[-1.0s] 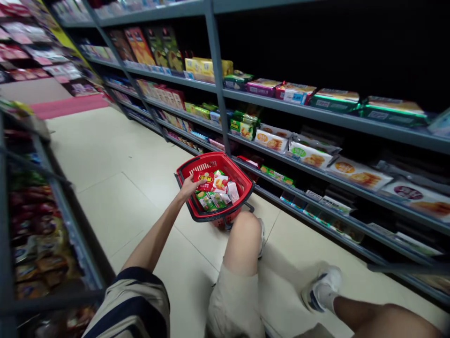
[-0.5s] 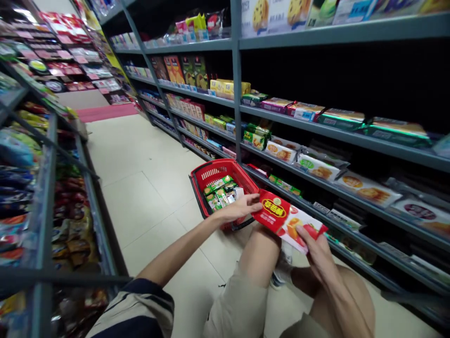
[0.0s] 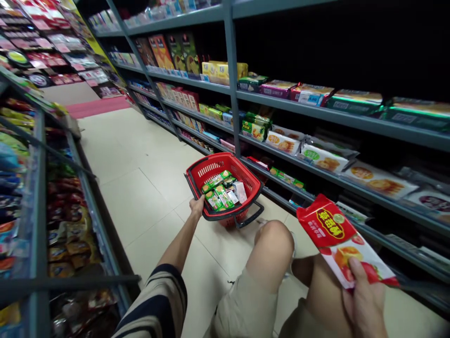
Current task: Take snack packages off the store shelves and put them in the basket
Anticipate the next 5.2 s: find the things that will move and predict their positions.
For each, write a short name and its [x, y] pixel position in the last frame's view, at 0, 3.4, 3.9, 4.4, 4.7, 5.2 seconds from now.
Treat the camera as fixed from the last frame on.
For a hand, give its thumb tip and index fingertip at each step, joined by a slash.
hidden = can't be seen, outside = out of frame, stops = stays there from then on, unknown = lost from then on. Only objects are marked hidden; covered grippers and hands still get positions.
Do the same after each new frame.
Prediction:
red shopping basket: [224, 191] hidden [192, 147] stops
red and white biscuit pack: [345, 244] [271, 197] [265, 187] [268, 211] [269, 204] [268, 204]
right hand: [348, 256]/[350, 248] [271, 198]/[283, 203] [267, 187]/[273, 191] [272, 210]/[277, 217] [270, 203]/[279, 208] [269, 203]/[278, 209]

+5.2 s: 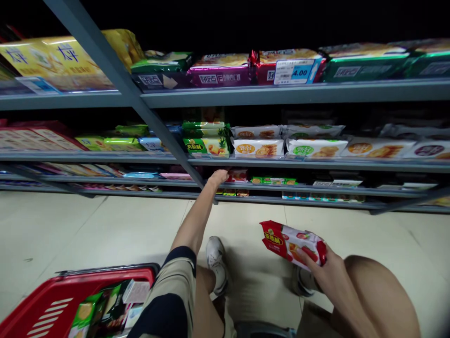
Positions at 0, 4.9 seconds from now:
left hand: [229, 176]/[229, 173] outside
right hand: [299, 248]/[305, 240] [257, 242]/[256, 237]

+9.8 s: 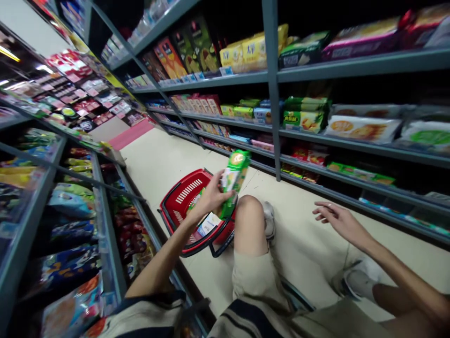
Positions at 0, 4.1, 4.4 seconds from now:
green biscuit pack: hidden [204, 196] [214, 176]
left hand: [233, 194]/[228, 173] [212, 194]/[204, 192] [217, 186]/[212, 174]

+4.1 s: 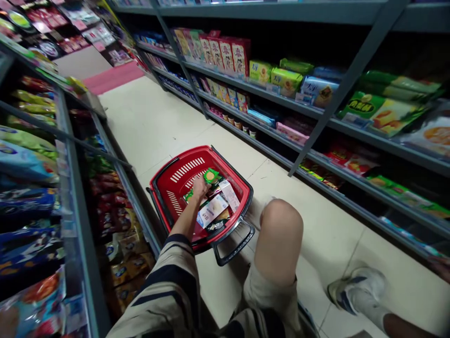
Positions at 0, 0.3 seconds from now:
green biscuit pack: [205, 181] [229, 163]
left hand: [216, 181]/[206, 177] [231, 178]/[227, 161]

